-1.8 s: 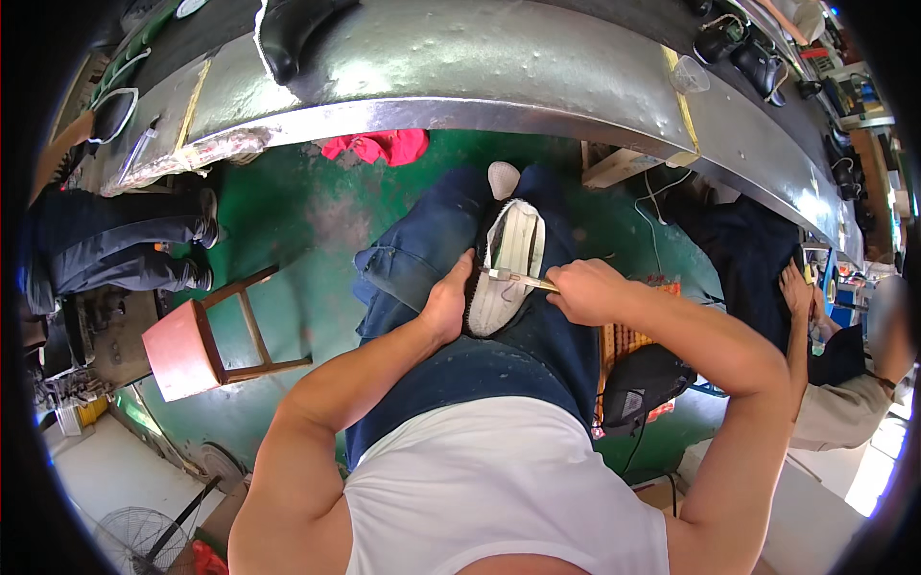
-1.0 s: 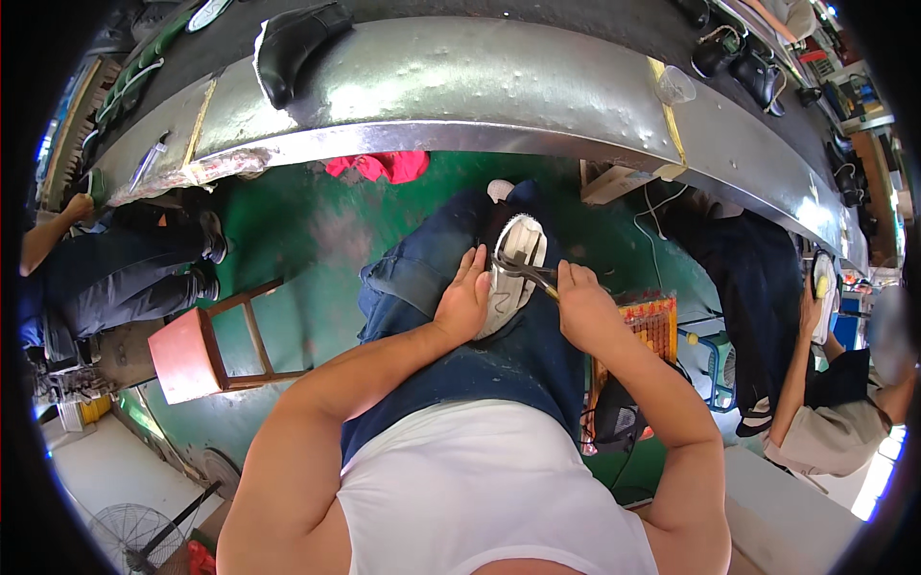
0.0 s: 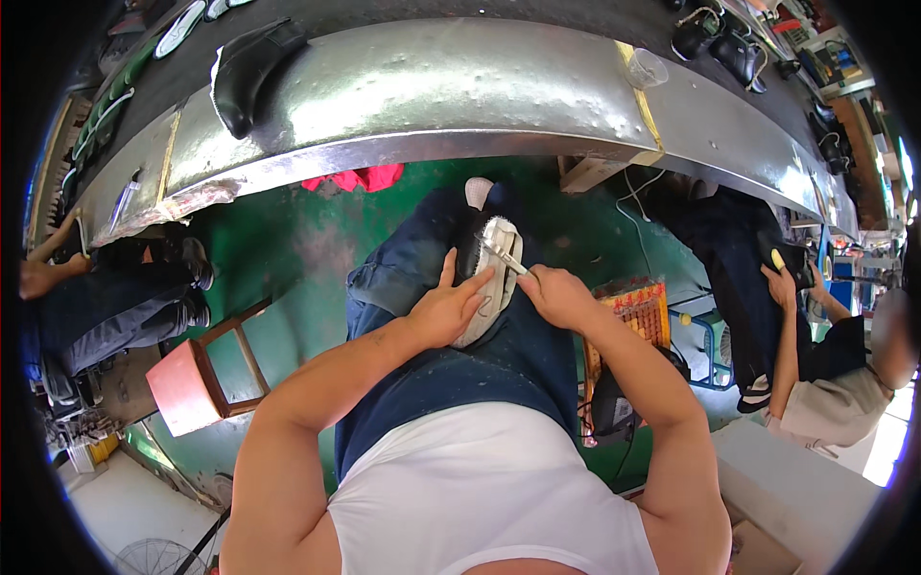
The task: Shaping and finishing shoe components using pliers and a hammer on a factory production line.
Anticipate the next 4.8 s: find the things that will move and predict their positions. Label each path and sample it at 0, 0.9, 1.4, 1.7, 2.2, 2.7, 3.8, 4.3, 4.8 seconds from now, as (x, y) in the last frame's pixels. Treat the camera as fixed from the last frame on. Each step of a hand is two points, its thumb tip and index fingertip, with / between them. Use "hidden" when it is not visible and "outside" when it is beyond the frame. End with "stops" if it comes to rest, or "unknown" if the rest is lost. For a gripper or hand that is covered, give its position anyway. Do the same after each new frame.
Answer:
metal lasting pliers: (515, 266) (550, 272) (546, 286) (521, 304) (523, 302) (504, 291) (549, 274) (460, 268) (452, 151)
black ankle boot with rope loop: (491, 277) (479, 256) (484, 279) (495, 276) (499, 279) (478, 272) (415, 236) (368, 172) (357, 88)
left hand: (475, 297)/(489, 264) (446, 297)/(446, 229) (497, 269)/(490, 245) (466, 292)/(467, 273) (474, 302)/(471, 302) (448, 266)/(462, 251) (359, 162)/(407, 169) (325, 103)/(363, 121) (380, 5)/(324, 32)
right hand: (520, 278)/(533, 281) (551, 293)/(541, 308) (544, 320)/(541, 312) (541, 339)/(535, 313) (549, 332)/(554, 316) (518, 311)/(526, 307) (547, 317)/(541, 312) (490, 309)/(484, 265) (455, 204)/(460, 181)

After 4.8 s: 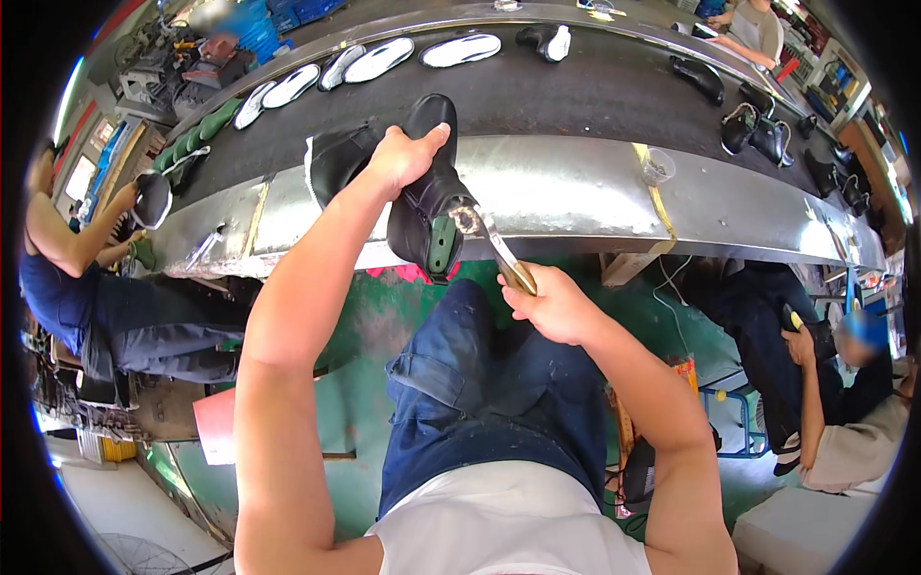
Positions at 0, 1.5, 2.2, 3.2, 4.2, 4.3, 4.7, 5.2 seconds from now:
metal lasting pliers: (504, 253) (584, 341) (599, 365) (545, 361) (550, 352) (545, 357) (572, 357) (549, 319)
black ankle boot with rope loop: (427, 194) (443, 171) (529, 366) (527, 355) stops
left hand: (446, 127)/(400, 141) (440, 114)/(423, 118) (541, 359)/(530, 331) (504, 349)/(512, 335) (518, 358)/(500, 322) (516, 355)/(504, 318) (517, 352)/(524, 320) (523, 358)/(525, 322)
right hand: (506, 296)/(510, 277) (579, 368)/(568, 361) (592, 389)/(588, 389) (564, 379)/(578, 376) (549, 372)/(555, 384) (541, 376)/(545, 389) (576, 372)/(571, 386) (555, 329)/(567, 352)

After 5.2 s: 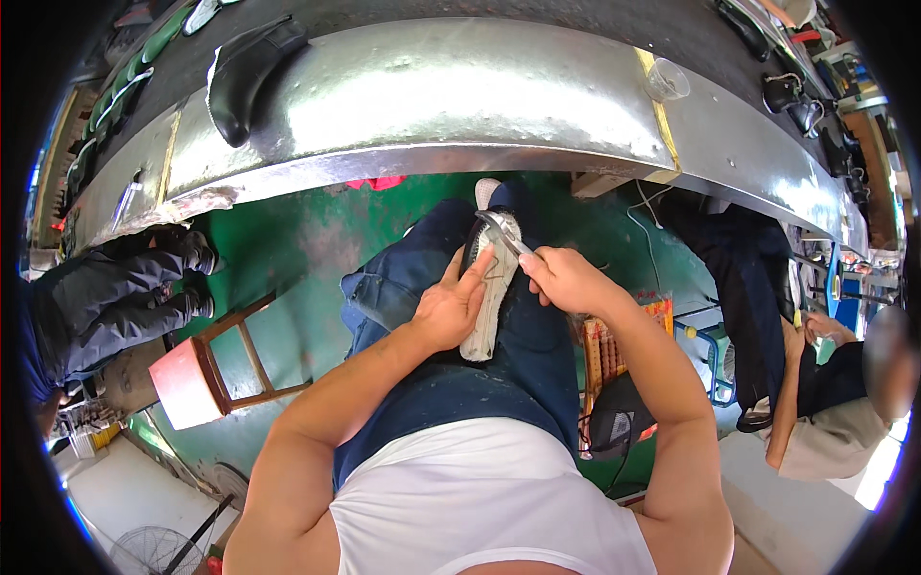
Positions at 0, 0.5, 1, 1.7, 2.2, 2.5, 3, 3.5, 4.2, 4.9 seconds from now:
metal lasting pliers: (515, 244) (503, 296) (537, 293) (577, 100) (579, 97) (579, 97) (579, 97) (574, 92) (521, 302) (495, 284)
black ankle boot with rope loop: (489, 285) (489, 286) (487, 284) outside outside stops
black ankle boot with white insole: (247, 75) (247, 75) (247, 75) (247, 75) (247, 75) (257, 77) (159, 57) (442, 262) (464, 297) (454, 298)
left hand: (482, 289)/(486, 245) (482, 320)/(458, 258) (494, 274)/(468, 240) outside (372, 24)/(370, 11) (239, 120)/(183, 95) (118, 147)/(149, 108) (451, 329)/(419, 250) (476, 253)/(483, 221) (456, 251)/(463, 221)
right hand: (522, 257)/(536, 283) (517, 314)/(532, 313) (546, 320)/(548, 318) (578, 119)/(601, 99) (579, 122)/(603, 102) (580, 115)/(603, 96) (586, 113)/(608, 97) (583, 110)/(606, 91) (511, 332)/(503, 330) (495, 307)/(502, 301)

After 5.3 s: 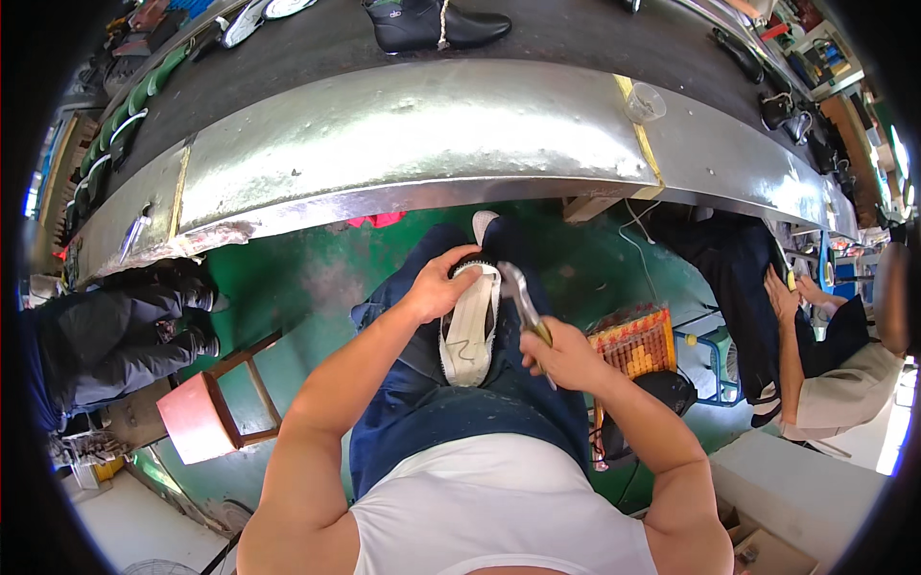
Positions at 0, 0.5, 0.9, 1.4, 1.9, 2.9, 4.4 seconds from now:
metal lasting pliers: (528, 312) (508, 277) (516, 272) (529, 329) (507, 324) (512, 308) (562, 299)
black ankle boot with white insole: (469, 322) (470, 323) (475, 321) (481, 319) (490, 324) (484, 319) (491, 289)
left hand: (478, 272)/(480, 250) (478, 282)/(478, 252) (454, 322)/(461, 295) (481, 350)/(451, 302) (469, 319)/(475, 302) (476, 310)/(464, 278) (459, 315)/(444, 250)
right hand: (522, 339)/(525, 343) (508, 300)/(514, 313) (496, 309)/(517, 289) (543, 361)/(542, 350) (539, 347)/(549, 337) (536, 330)/(538, 311) (566, 309)/(553, 321)

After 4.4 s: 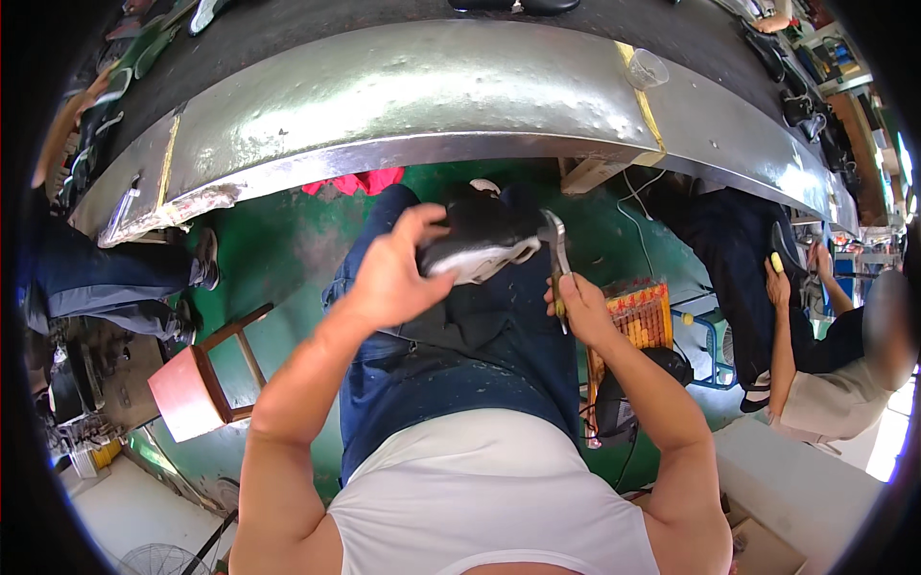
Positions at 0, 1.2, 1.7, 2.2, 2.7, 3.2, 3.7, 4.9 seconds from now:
metal lasting pliers: (558, 264) (532, 296) (534, 301) (548, 313) (546, 296) (561, 265) (530, 252) (499, 328)
black ankle boot with white insole: (482, 241) (499, 293) (496, 281) (508, 293) (504, 289) (503, 285) (502, 283) (488, 277)
left hand: (450, 276)/(436, 207) (468, 289)/(466, 267) (488, 314)/(471, 255) (503, 316)/(488, 250) (496, 302)/(475, 245) (497, 289)/(507, 253) (495, 290)/(475, 242) (494, 274)/(477, 239)
right hand: (562, 276)/(548, 288) (557, 328)/(580, 325) (557, 308)/(548, 291) (571, 336)/(560, 300) (547, 317)/(547, 312) (563, 295)/(555, 305) (539, 273)/(547, 288) (512, 349)/(523, 332)

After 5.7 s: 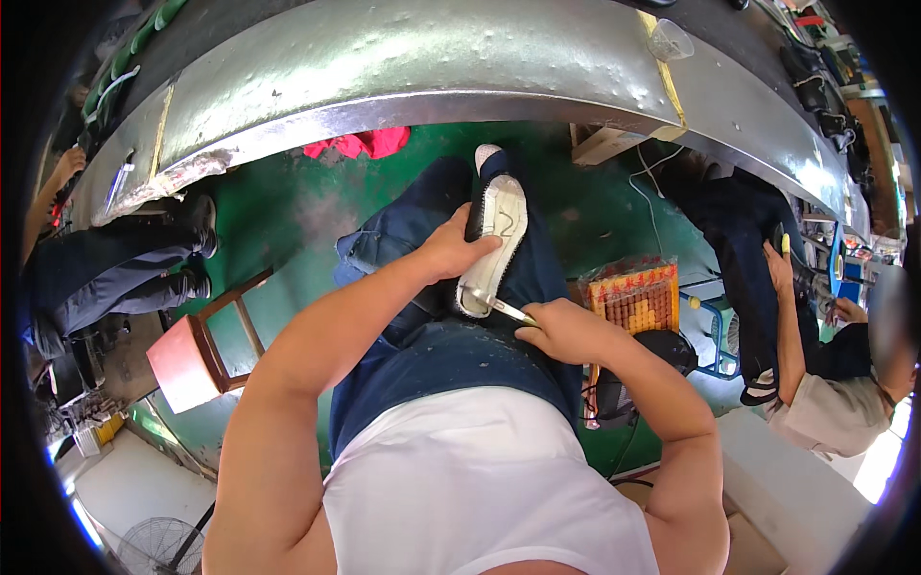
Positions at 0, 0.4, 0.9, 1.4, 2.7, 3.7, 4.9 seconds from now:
metal lasting pliers: (508, 309) (514, 321) (517, 286) (557, 246) (604, 79) stops
black ankle boot with white insole: (491, 244) (499, 245) (507, 249) (509, 238) (448, 16) outside outside
left hand: (497, 240)/(474, 205) (498, 255)/(468, 208) (495, 289)/(462, 227) (526, 284)/(466, 213) (391, 42)/(446, 46) outside outside
right hand: (519, 332)/(535, 332) (526, 342)/(542, 335) (530, 300)/(538, 300) (565, 273)/(571, 272) (480, 130)/(500, 25) (591, 107)/(615, 75) (587, 99)/(611, 62)

